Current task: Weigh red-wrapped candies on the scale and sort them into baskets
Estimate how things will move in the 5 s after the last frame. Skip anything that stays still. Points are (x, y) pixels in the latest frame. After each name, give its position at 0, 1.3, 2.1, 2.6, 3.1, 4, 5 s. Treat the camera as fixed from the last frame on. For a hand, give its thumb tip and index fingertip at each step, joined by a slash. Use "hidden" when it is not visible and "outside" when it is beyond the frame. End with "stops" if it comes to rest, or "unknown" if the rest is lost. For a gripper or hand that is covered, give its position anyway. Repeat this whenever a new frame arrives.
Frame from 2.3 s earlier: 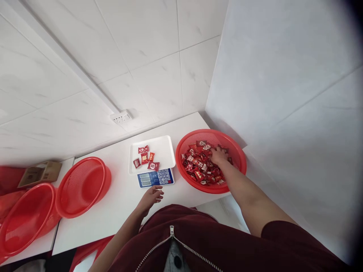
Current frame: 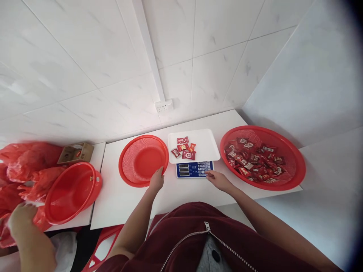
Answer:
red plastic basket: (143, 160) (145, 166) (145, 166) (145, 166) (145, 166) (144, 166) (124, 150)
red and white patterned candy: (183, 141) (183, 141) (183, 141) (183, 141) (179, 139) (127, 156) (127, 156)
dark red candy with round logo: (189, 155) (158, 164) (151, 179) (151, 179) (151, 179) (151, 179) hidden
red candy with gold label: (182, 147) hidden (179, 146) (141, 171) (141, 171) hidden hidden
small dark red candy: (175, 153) (175, 153) (175, 153) (178, 150) (136, 171) (136, 171) hidden
left hand: (162, 175)/(163, 167) (164, 183)/(165, 174) (164, 183)/(165, 174) (164, 184)/(165, 174) (164, 184)/(164, 174) (165, 182)/(165, 173) (139, 163)/(137, 156)
right hand: (207, 176)/(203, 174) (173, 155)/(173, 149) (175, 148)/(174, 143) (178, 154)/(176, 151) (179, 146)/(175, 140) (193, 151)/(193, 147) unknown

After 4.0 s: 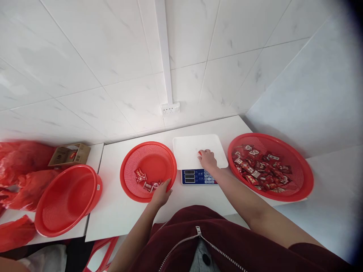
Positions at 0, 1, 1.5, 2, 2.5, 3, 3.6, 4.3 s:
red plastic basket: (149, 172) (126, 153) stops
bunch of red-wrapped candies: hidden hidden hidden hidden (214, 179) (201, 175) (180, 170) (187, 177)
flat red candy with white logo: hidden hidden hidden hidden hidden hidden (197, 161) (195, 150)
left hand: (171, 190)/(170, 179) (143, 168)/(140, 161) (188, 183)/(187, 170) (199, 186)/(198, 174) (229, 177)/(223, 172) (200, 169)/(203, 169) (180, 169)/(183, 170) (188, 176)/(190, 178)

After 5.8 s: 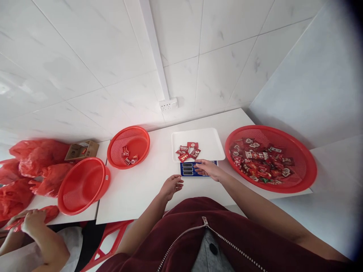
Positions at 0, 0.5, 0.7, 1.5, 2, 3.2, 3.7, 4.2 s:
red plastic basket: (83, 186) (83, 186) (83, 186) (83, 186) (83, 186) (83, 186) (84, 184) (101, 196)
small orange candy: hidden hidden hidden (261, 162) (208, 159) (212, 191) (209, 192) (207, 187)
left hand: (181, 177)/(181, 177) (185, 177)/(185, 177) (190, 176)/(190, 175) (199, 171)/(198, 171) (192, 176)/(190, 176) (120, 186)/(111, 180) (109, 187)/(92, 188) (130, 178)/(118, 173)

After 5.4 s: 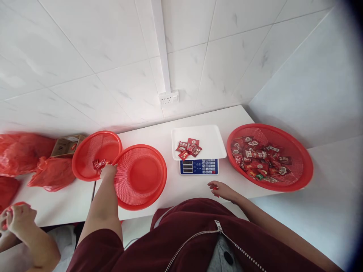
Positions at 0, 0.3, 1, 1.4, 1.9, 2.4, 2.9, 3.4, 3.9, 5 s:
red plastic basket: (90, 175) (80, 185) stops
red plastic basket: (139, 177) (139, 177) (139, 177) (139, 177) (139, 177) (139, 177) (139, 177) (139, 177) (139, 177) (141, 159)
dark red candy with white lettering: (183, 144) (183, 144) (183, 144) (183, 144) (183, 144) (183, 144) (183, 144) (183, 144) (182, 145) (152, 157)
small orange candy: (213, 187) (211, 185) (210, 177) (209, 169) (208, 166) hidden hidden hidden hidden hidden
right hand: (213, 192)/(207, 186) (210, 189)/(204, 182) (208, 183)/(202, 176) (207, 174)/(201, 167) (207, 171)/(202, 165) (200, 153)/(200, 146) (199, 155)/(196, 149) (195, 146)/(195, 139) (188, 145)/(188, 137) (173, 152)/(173, 146)

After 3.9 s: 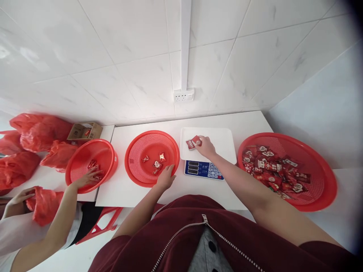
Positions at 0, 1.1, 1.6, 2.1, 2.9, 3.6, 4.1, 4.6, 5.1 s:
red plastic basket: (152, 159) (149, 153) (143, 144) stops
dark red candy with white lettering: (191, 144) (159, 152) (159, 152) (159, 152) hidden hidden hidden hidden hidden
handful of red-wrapped candies: hidden hidden hidden hidden (285, 173) (284, 173) (263, 167) (239, 169) (216, 174)
dark brown-red candy: hidden hidden hidden hidden hidden hidden (231, 155) (196, 150) (196, 150)
left hand: (175, 175)/(174, 165) (167, 173)/(168, 164) (161, 159)/(161, 153) (186, 161)/(182, 150) (229, 172)/(230, 164) (237, 180)/(239, 173) (252, 156)/(252, 155) (226, 160)/(223, 157) (217, 167)/(215, 166)
right hand: (197, 146)/(197, 138) (180, 150)/(181, 145) (231, 155)/(233, 150) unknown

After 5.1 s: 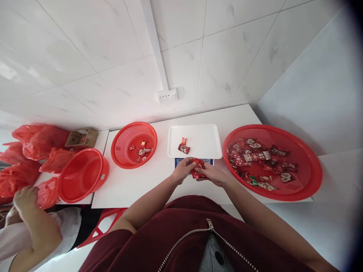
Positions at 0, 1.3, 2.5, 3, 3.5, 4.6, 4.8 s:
small orange candy: (184, 141) (184, 141) (184, 141) (175, 139) (205, 150) (230, 159) (241, 159)
handful of red-wrapped candies: (198, 168) (195, 158) (188, 162) (174, 149) (202, 163) (227, 170) (234, 171)
left hand: (198, 162)/(198, 161) (187, 165)/(187, 166) (191, 150)/(191, 155) (177, 141)/(175, 138) (213, 152)/(205, 153) (240, 161)/(231, 163) (251, 162)/(241, 163)
right hand: (193, 168)/(191, 164) (191, 155)/(193, 147) (242, 168)/(241, 162) (242, 173)/(246, 159) (260, 165)/(255, 159) (282, 158)/(278, 157) (278, 161)/(276, 158)

